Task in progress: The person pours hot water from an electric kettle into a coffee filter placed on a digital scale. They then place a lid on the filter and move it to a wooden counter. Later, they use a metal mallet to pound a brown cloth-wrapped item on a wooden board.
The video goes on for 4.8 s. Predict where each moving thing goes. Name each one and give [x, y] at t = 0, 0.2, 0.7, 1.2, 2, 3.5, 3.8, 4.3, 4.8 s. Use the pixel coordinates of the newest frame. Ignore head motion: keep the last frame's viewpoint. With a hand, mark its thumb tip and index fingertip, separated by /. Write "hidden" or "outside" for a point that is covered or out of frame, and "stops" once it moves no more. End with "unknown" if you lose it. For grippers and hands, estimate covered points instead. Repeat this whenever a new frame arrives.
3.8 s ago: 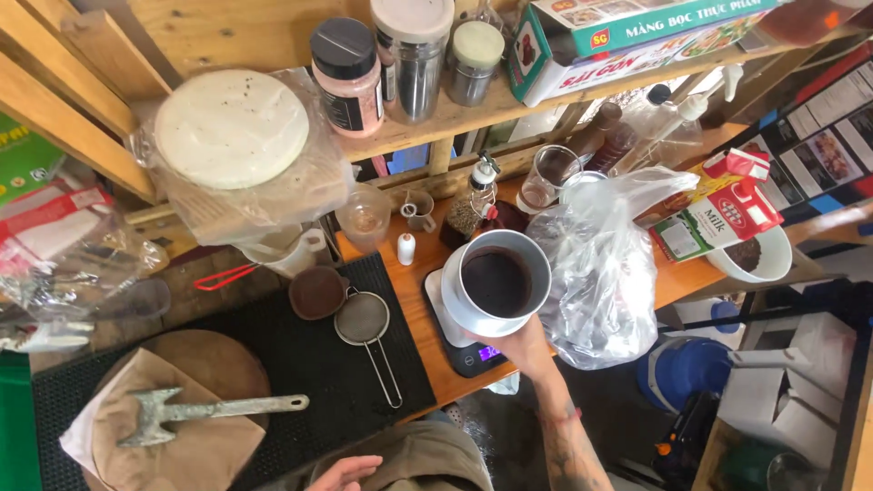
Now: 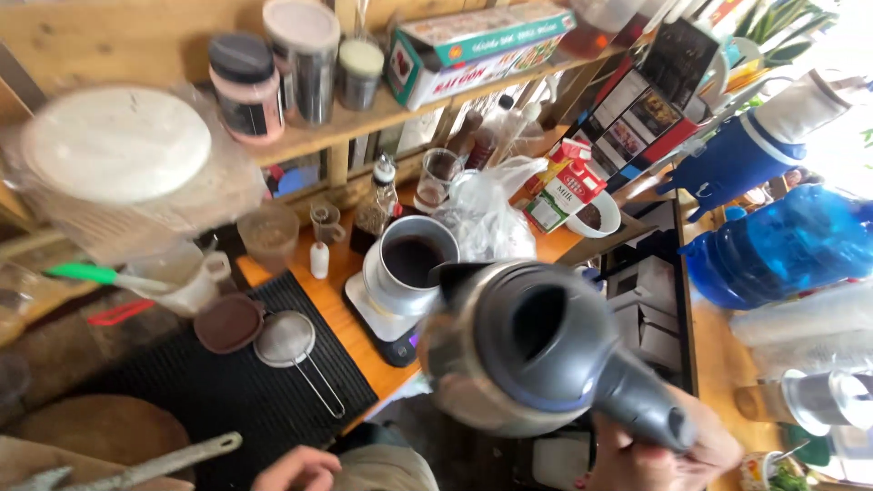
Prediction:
steel electric kettle with black handle: [532, 348] [556, 322] [525, 288] [513, 269] [519, 275] [522, 271] [524, 286] [513, 290] [523, 277]
right hand: [651, 444]/[645, 404] [652, 383]/[646, 385] [607, 309]/[604, 290] [580, 264]/[584, 249] [574, 259]/[581, 239] [576, 250]/[584, 229] [582, 267]/[591, 246] [572, 272]/[580, 250] [579, 255]/[587, 236]

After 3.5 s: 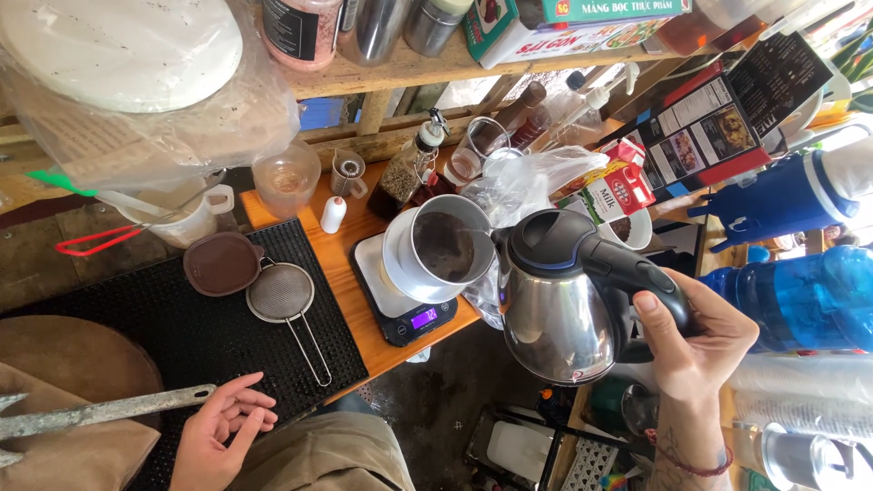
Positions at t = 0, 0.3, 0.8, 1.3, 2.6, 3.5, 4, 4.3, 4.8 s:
steel electric kettle with black handle: [566, 296] [563, 312] [553, 316] [566, 303] [566, 297] [561, 299] [565, 319] [556, 317] [572, 300]
right hand: [640, 292]/[652, 268] [640, 311]/[653, 287] [632, 317]/[643, 291] [641, 298]/[653, 276] [639, 290]/[649, 270] [642, 293]/[651, 271] [636, 311]/[646, 292] [631, 309]/[641, 288] [644, 289]/[654, 272]

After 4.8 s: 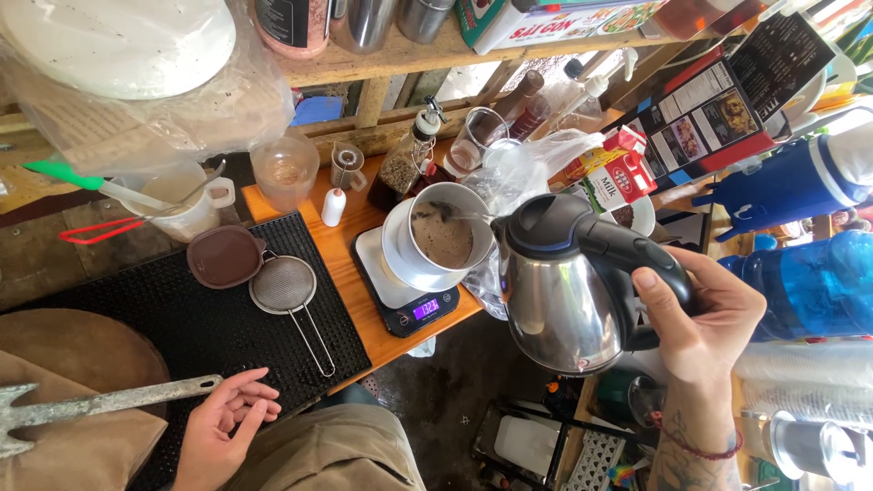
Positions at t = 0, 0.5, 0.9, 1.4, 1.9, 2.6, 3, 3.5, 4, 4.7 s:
steel electric kettle with black handle: [569, 284] [560, 312] [556, 285] [572, 301] [556, 294] [568, 309] [557, 295] [576, 296] [565, 302] [574, 303]
right hand: [640, 269]/[650, 253] [625, 303]/[638, 282] [631, 273]/[640, 254] [642, 287]/[656, 269] [625, 280]/[635, 262] [627, 294]/[642, 272] [623, 280]/[633, 257] [631, 278]/[644, 259] stops

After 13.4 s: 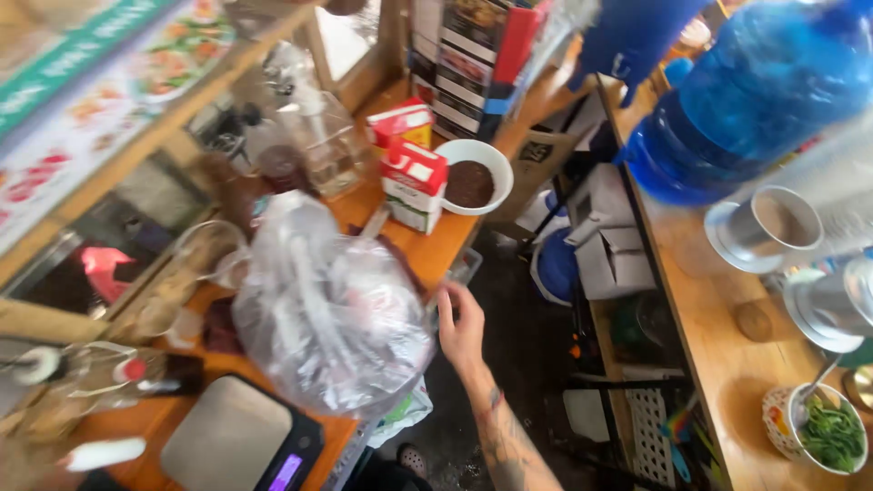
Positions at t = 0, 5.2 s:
right hand: [442, 292]/[438, 283] [329, 456]/[335, 413]

